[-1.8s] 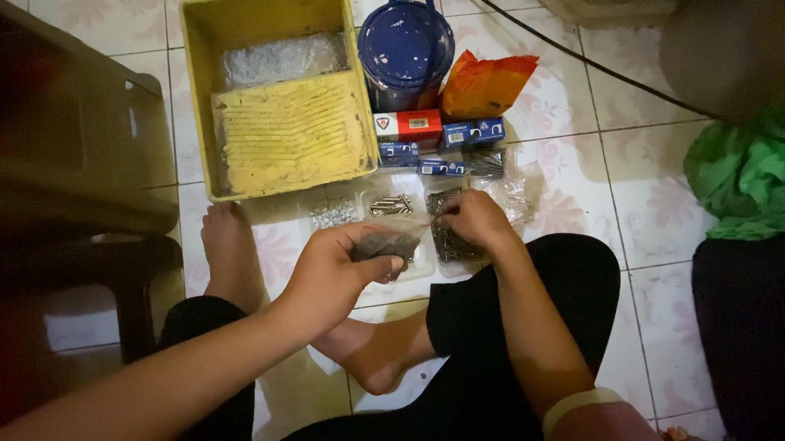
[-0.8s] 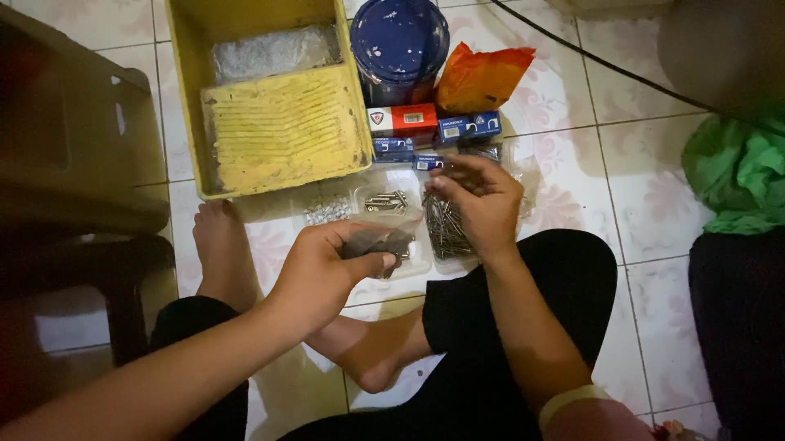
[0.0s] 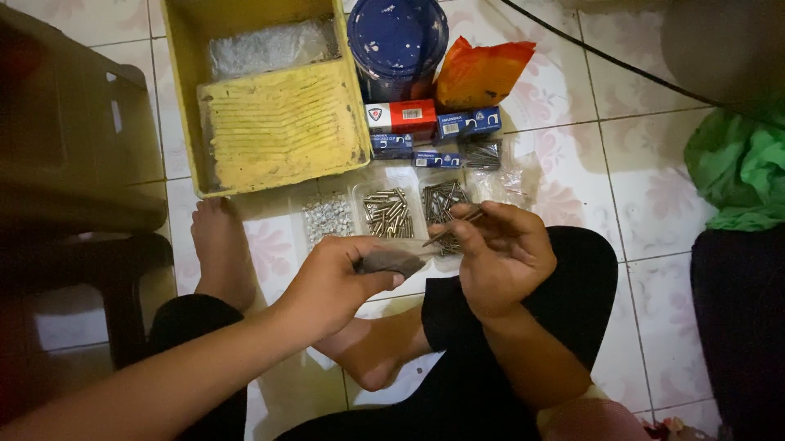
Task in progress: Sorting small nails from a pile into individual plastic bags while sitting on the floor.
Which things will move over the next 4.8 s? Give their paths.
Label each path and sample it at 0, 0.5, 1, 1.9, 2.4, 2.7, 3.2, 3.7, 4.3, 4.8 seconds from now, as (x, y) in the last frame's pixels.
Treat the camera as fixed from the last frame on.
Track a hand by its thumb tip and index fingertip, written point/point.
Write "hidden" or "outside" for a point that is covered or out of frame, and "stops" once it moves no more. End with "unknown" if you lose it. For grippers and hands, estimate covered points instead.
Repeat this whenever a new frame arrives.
small pinch of dark nails: (450, 229) (428, 237) (416, 242) (417, 238) hidden hidden hidden hidden hidden hidden
left hand: (395, 283)/(406, 261) (399, 282)/(410, 259) (396, 285)/(403, 275) (399, 284)/(410, 270) (397, 283)/(408, 262) (399, 277)/(410, 264) (405, 276)/(411, 262) (404, 275)/(409, 262) (399, 273)/(404, 263) (398, 261)/(406, 255)
right hand: (456, 224)/(486, 206) (427, 236)/(448, 221) (412, 239)/(432, 230) (415, 226)/(434, 213) (410, 230)/(429, 215) (405, 231)/(421, 217) (404, 235)/(410, 222) (406, 242)/(409, 230) (399, 239)/(399, 229) (396, 259)/(393, 240)

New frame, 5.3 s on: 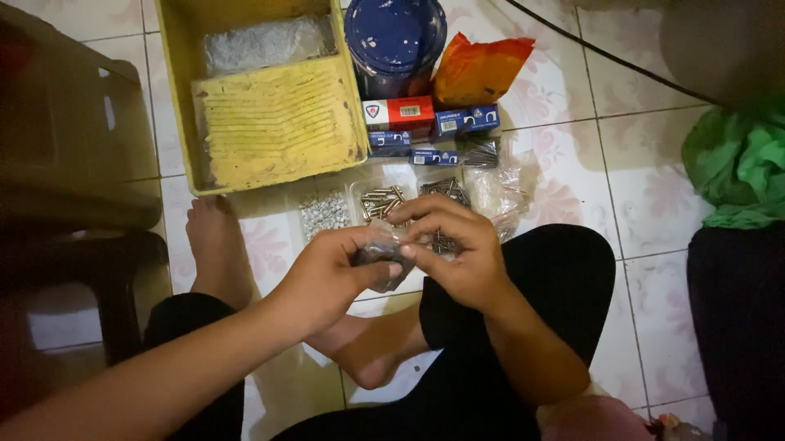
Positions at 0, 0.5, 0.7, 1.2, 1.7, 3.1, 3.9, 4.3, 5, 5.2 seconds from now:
small clear zip bag of nails: (383, 252) (390, 247) (386, 246) (379, 246) (377, 242) (389, 236) (393, 241) (389, 245) (386, 249) (389, 256)
small pinch of dark nails: hidden hidden hidden hidden hidden hidden hidden hidden (440, 181) (436, 207)
left hand: (395, 272)/(408, 254) (388, 257)/(401, 245) (381, 253)/(396, 241) (373, 251)/(391, 243) (374, 252)/(390, 241) (384, 254)/(396, 232) (389, 258)/(405, 238) (390, 267)/(403, 243) (388, 273)/(398, 250) (388, 279)/(400, 257)
right hand: (399, 248)/(405, 246) (466, 170)/(477, 165) (448, 188)/(452, 181) (450, 193)/(451, 199) (456, 197)/(457, 202) (444, 207)/(449, 200) (445, 202)/(449, 193) (438, 210)/(430, 192) (446, 180)/(465, 150) (448, 198)/(471, 165)

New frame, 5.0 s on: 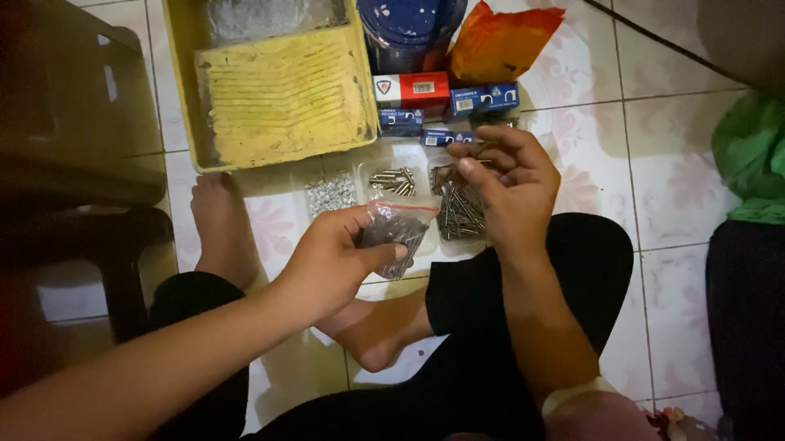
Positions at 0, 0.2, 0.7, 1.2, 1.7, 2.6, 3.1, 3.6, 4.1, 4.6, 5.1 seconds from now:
small clear zip bag of nails: (399, 232) (401, 239) (400, 248) (401, 250) (402, 251) (402, 250) (406, 252) (402, 250) (405, 257) stops
small pinch of dark nails: (456, 162) (451, 190) (447, 203) (440, 208) (436, 209) (418, 219) (418, 218) (416, 220) (409, 224) (416, 231) (417, 232)
left hand: (400, 256)/(410, 233) (400, 262)/(412, 240) (401, 263)/(417, 243) (399, 261)/(415, 246) (406, 264)/(416, 256) (394, 277)/(411, 254) (391, 276)/(410, 254) (397, 270)/(410, 250) stops
right hand: (463, 161)/(485, 129) (465, 180)/(491, 145) (456, 198)/(481, 169) (458, 199)/(477, 174) (448, 201)/(467, 178) (420, 225)/(430, 203) (425, 219)/(427, 200) (418, 210)/(424, 193) (416, 216)/(419, 200) (428, 218)/(433, 210) (432, 220)/(438, 208)

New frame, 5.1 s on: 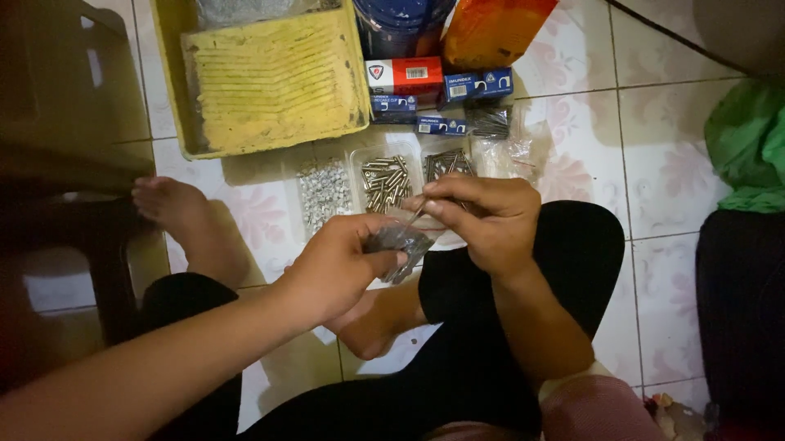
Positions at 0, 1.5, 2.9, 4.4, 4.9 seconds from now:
small clear zip bag of nails: (402, 246) (399, 243) (395, 230) (395, 220) (384, 207)
left hand: (395, 264)/(408, 243) (401, 249)/(417, 240) (393, 236)/(414, 227) (395, 244)/(406, 223) (396, 237)/(394, 193)
right hand: (428, 208)/(433, 196) (407, 206)/(396, 187) (404, 240)/(400, 217) (411, 237)/(427, 188) (401, 216)/(407, 198)

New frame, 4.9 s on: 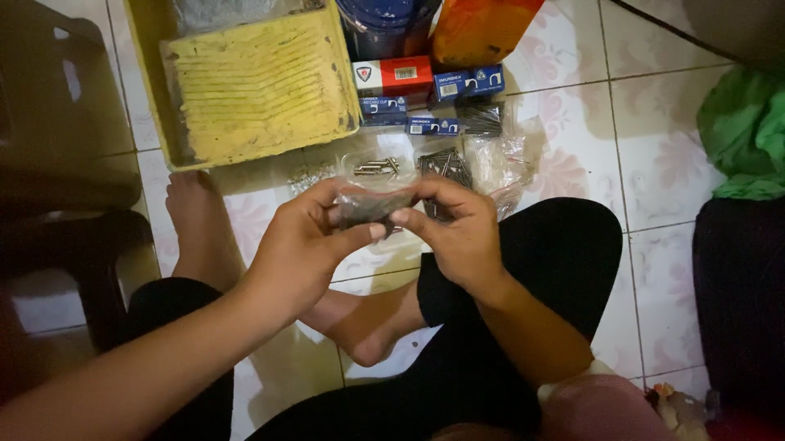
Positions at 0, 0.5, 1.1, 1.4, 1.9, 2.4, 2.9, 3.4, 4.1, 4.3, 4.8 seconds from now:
small clear zip bag of nails: (373, 207) (374, 213) (378, 211) (383, 212) (382, 217) (377, 224) (390, 220) (409, 277) (473, 411) outside outside
left hand: (385, 237)/(383, 193) (381, 232)/(387, 213) (376, 227)/(385, 217) (379, 233)/(388, 221) (390, 236)/(399, 224) (388, 247)/(395, 227) (407, 255)/(409, 230) (423, 309)/(427, 284) outside/(497, 417) outside outside
right hand: (390, 216)/(396, 198) (389, 217)/(389, 209) (392, 217)/(400, 209) (405, 211)/(399, 202) (411, 213)/(406, 202) (402, 221)/(403, 216) (411, 214)/(408, 208) (438, 280)/(434, 262) (520, 418)/(515, 392) outside outside

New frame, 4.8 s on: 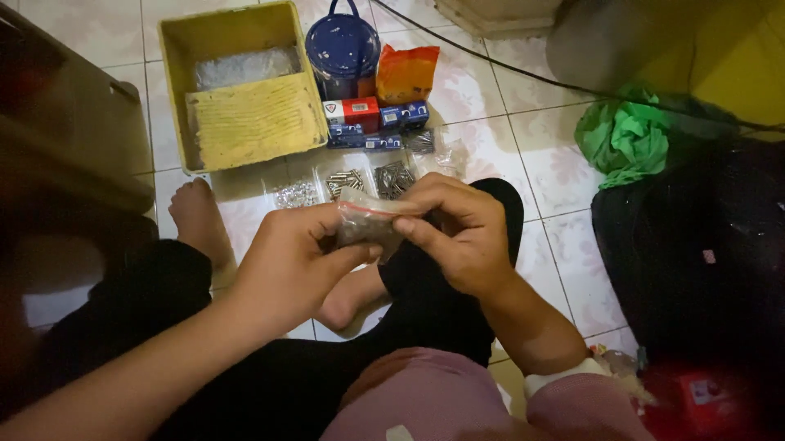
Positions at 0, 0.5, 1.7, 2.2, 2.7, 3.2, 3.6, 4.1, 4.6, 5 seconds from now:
small clear zip bag of nails: (367, 224) (368, 245) (325, 233) (347, 233) (345, 232) (347, 228) (351, 233) stops
left hand: (367, 260)/(379, 235) (371, 267)/(375, 247) (338, 247)/(336, 230) (356, 243)/(353, 232) (351, 233)/(350, 229) (358, 240)/(355, 232) stops
right hand: (401, 230)/(399, 219) (393, 238)/(392, 230) (337, 218)/(337, 217) (358, 226)/(359, 220) (352, 221)/(354, 218) (355, 220)/(353, 213) (400, 197)/(403, 190) (407, 194)/(410, 190) (402, 197)/(407, 192) (392, 184)/(397, 180)

